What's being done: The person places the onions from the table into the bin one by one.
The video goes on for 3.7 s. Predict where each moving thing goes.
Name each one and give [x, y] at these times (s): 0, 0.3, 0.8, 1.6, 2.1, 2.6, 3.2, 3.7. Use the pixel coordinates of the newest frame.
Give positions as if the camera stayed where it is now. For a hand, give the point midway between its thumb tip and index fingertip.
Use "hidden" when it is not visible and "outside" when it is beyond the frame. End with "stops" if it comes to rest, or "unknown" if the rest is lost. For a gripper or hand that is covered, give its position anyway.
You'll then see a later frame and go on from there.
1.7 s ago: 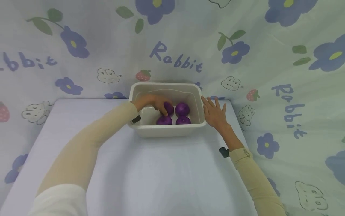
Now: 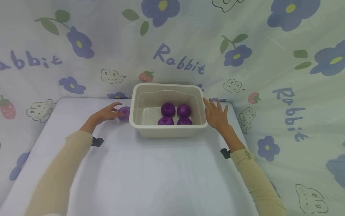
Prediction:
light purple onion: [125, 113] [125, 113] [124, 113] [119, 90] [130, 80] [148, 89] [152, 99] [152, 102]
left hand: [116, 109] [117, 110] [119, 110] [110, 86] [121, 76] [141, 85] [146, 95] [147, 99]

